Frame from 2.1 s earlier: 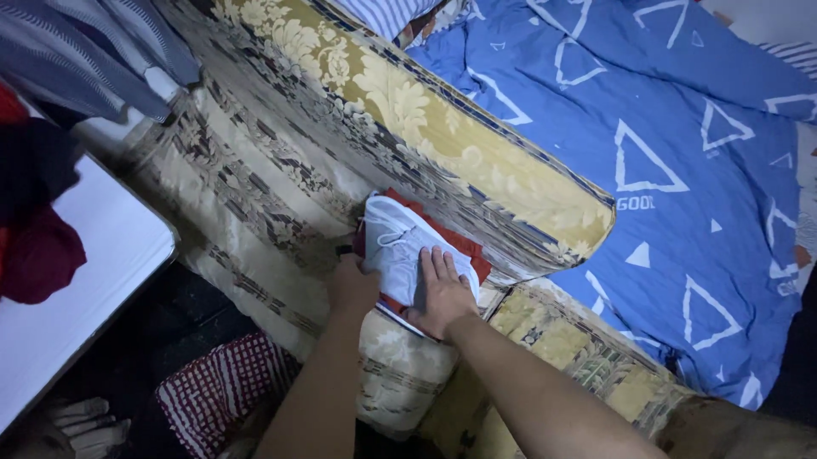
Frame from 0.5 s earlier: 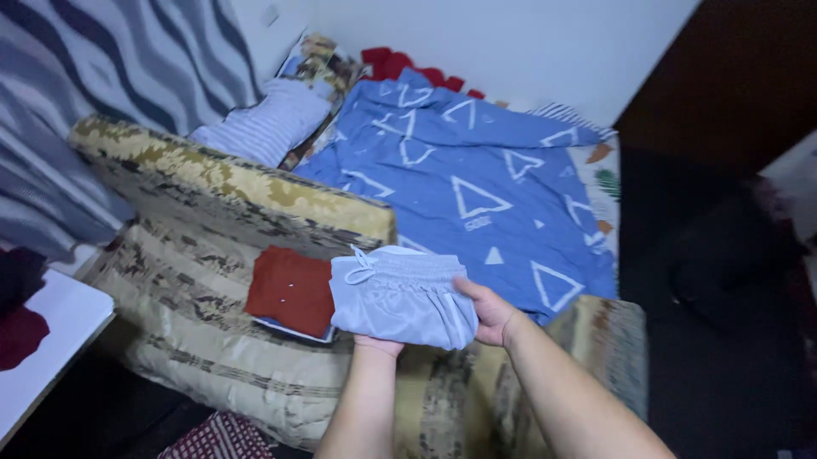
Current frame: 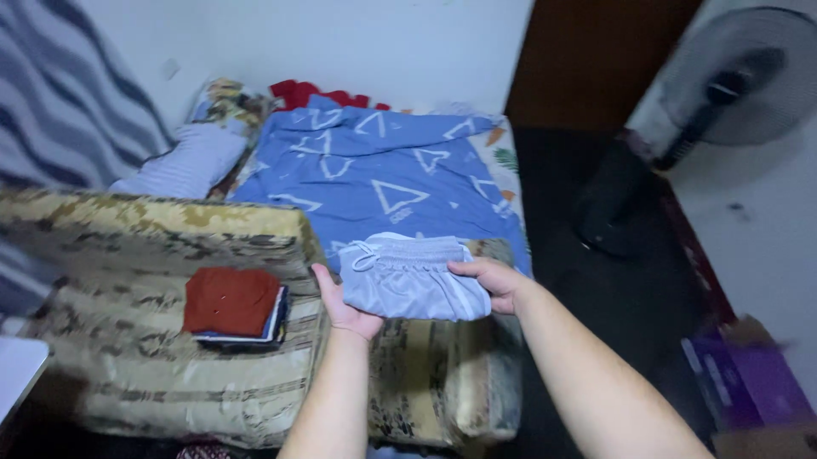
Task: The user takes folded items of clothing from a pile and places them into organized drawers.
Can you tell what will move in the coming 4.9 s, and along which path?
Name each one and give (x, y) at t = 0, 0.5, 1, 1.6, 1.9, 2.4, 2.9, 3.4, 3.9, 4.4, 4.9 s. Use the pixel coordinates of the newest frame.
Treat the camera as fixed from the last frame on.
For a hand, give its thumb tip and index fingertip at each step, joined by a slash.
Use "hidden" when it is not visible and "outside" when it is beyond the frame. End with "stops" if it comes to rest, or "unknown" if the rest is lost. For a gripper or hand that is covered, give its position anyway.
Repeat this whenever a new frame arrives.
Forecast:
light gray drawstring shorts: (411, 279) (525, 364) outside outside outside hidden hidden outside outside outside outside
left hand: (312, 264)/(375, 243) (447, 287)/(499, 296) outside outside outside unknown
right hand: (450, 265)/(434, 268) (576, 364)/(555, 353) outside outside outside unknown

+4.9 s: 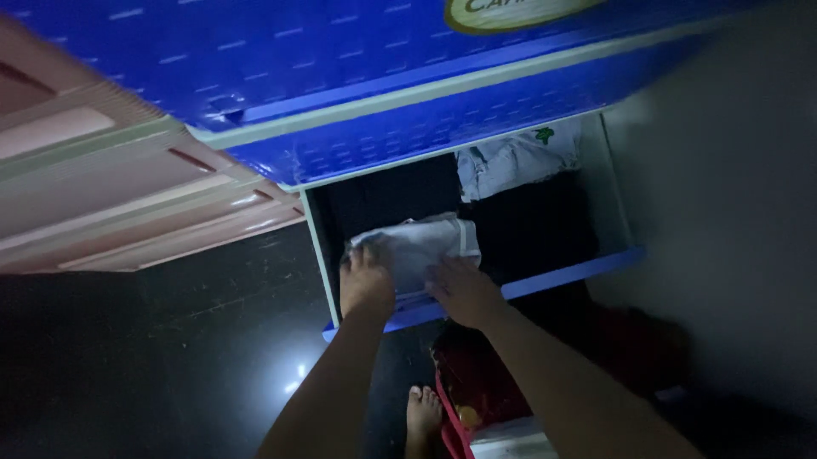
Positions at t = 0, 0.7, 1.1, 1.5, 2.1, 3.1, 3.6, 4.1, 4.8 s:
left hand: (381, 274)/(381, 244) (217, 316)/(178, 273) outside outside outside outside outside outside outside
right hand: (428, 282)/(429, 267) (335, 292)/(359, 248) outside outside unknown

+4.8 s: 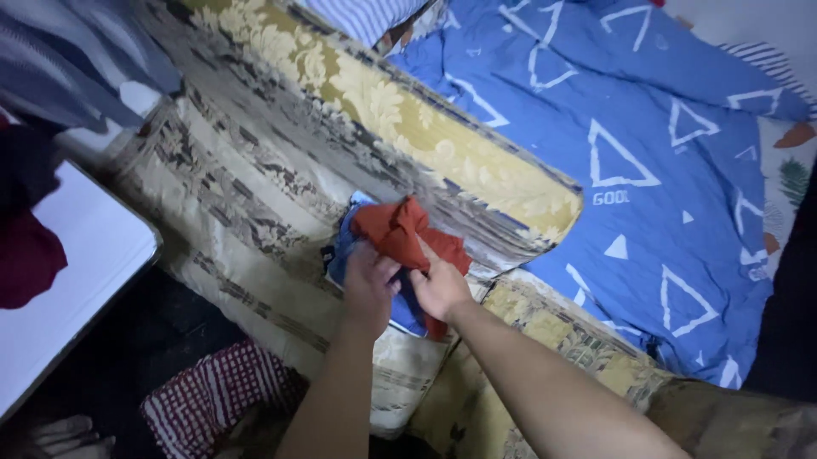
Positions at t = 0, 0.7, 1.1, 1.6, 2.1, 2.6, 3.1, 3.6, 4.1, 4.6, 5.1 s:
rust-red buttoned garment: (411, 242) (473, 284) (665, 412) outside outside outside hidden hidden outside outside outside
left hand: (361, 250)/(380, 237) (455, 264)/(483, 248) (569, 361)/(615, 317) outside outside outside unknown
right hand: (413, 276)/(417, 232) (560, 284)/(594, 256) (771, 430)/(699, 380) outside outside unknown

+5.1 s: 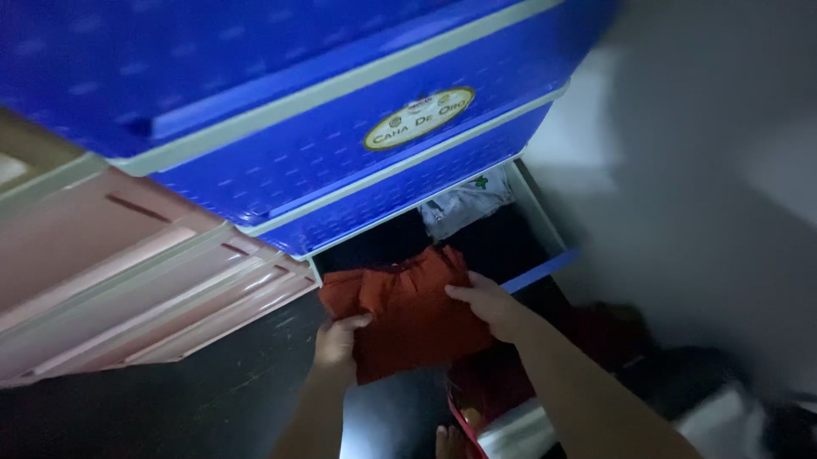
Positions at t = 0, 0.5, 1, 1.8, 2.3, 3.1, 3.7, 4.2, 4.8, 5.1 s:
rust-red buttoned garment: (405, 312) (400, 270) (392, 260) (395, 245) (391, 245) (378, 245) (387, 252) stops
left hand: (368, 316)/(356, 305) (363, 269)/(350, 273) (355, 253)/(353, 253) (345, 240)/(323, 234) (347, 234)/(314, 237) (352, 237)/(337, 226) (346, 288)/(339, 256) (282, 339)/(261, 306) outside outside
right hand: (448, 285)/(450, 275) (436, 261)/(448, 225) (431, 252)/(413, 226) (419, 262)/(415, 224) (422, 256)/(408, 218) (399, 250)/(387, 215) (406, 272)/(402, 236) (340, 314)/(338, 265) outside outside

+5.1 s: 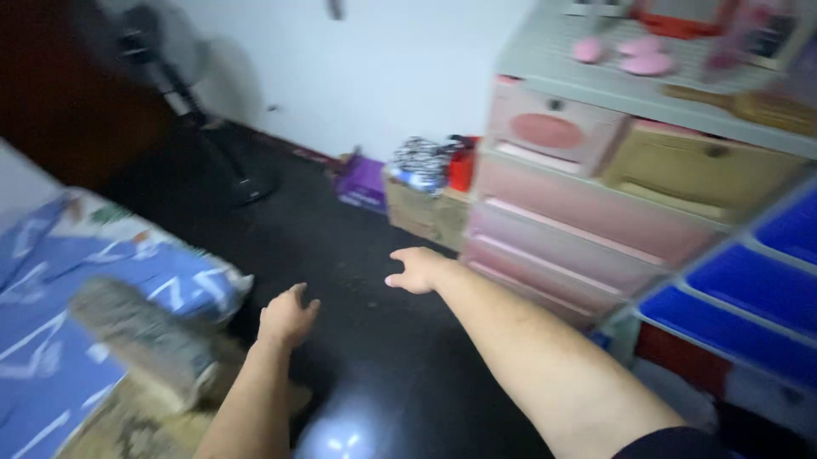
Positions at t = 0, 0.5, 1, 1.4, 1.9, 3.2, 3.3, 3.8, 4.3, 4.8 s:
blue denim shorts: hidden outside outside outside outside outside outside outside outside (42, 308)
left hand: (317, 304)/(300, 284) (167, 379)/(149, 368) outside outside outside outside outside outside outside outside
right hand: (389, 283)/(393, 254) (212, 350)/(211, 321) (98, 415)/(91, 395) outside outside outside outside outside outside (89, 261)/(80, 252)

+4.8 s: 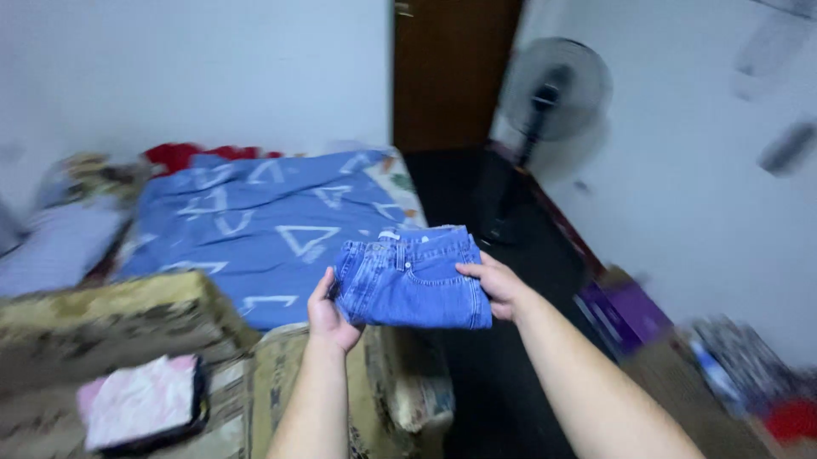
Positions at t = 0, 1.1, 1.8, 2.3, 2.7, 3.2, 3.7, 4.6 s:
blue denim shorts: (412, 280) outside outside outside outside outside outside outside
left hand: (329, 269)/(354, 263) outside outside outside outside outside outside outside
right hand: (457, 267)/(450, 251) outside outside unknown

